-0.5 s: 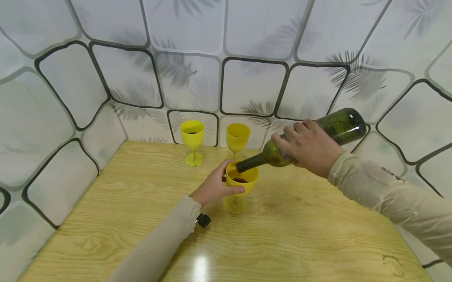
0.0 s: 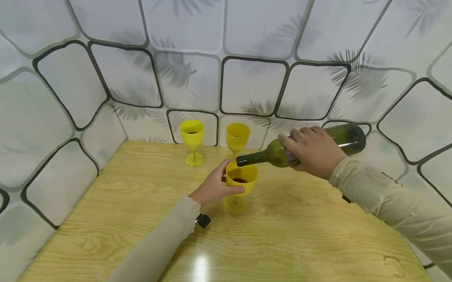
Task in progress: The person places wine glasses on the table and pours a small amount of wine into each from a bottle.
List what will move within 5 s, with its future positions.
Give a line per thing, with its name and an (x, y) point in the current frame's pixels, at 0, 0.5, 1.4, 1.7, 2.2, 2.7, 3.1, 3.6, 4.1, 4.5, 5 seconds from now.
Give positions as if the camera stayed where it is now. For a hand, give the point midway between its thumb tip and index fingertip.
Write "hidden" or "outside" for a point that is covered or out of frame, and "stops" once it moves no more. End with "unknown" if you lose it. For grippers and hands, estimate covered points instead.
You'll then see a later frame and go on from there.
green glass wine bottle: (309, 147) (304, 159) (314, 170) (320, 172) (330, 172) (335, 172) stops
yellow plastic wine glass: (240, 185) (240, 185) (241, 184) (241, 184) (240, 184) (240, 184) (241, 184) (257, 173) (271, 160) (281, 153) (283, 149)
left hand: (243, 174) (243, 174) (244, 175) (243, 175) (243, 175) (243, 174) (243, 178) (258, 167) (271, 155) (279, 147) (276, 148)
right hand: (287, 153) (288, 158) (308, 163) (314, 166) (326, 164) (332, 164) stops

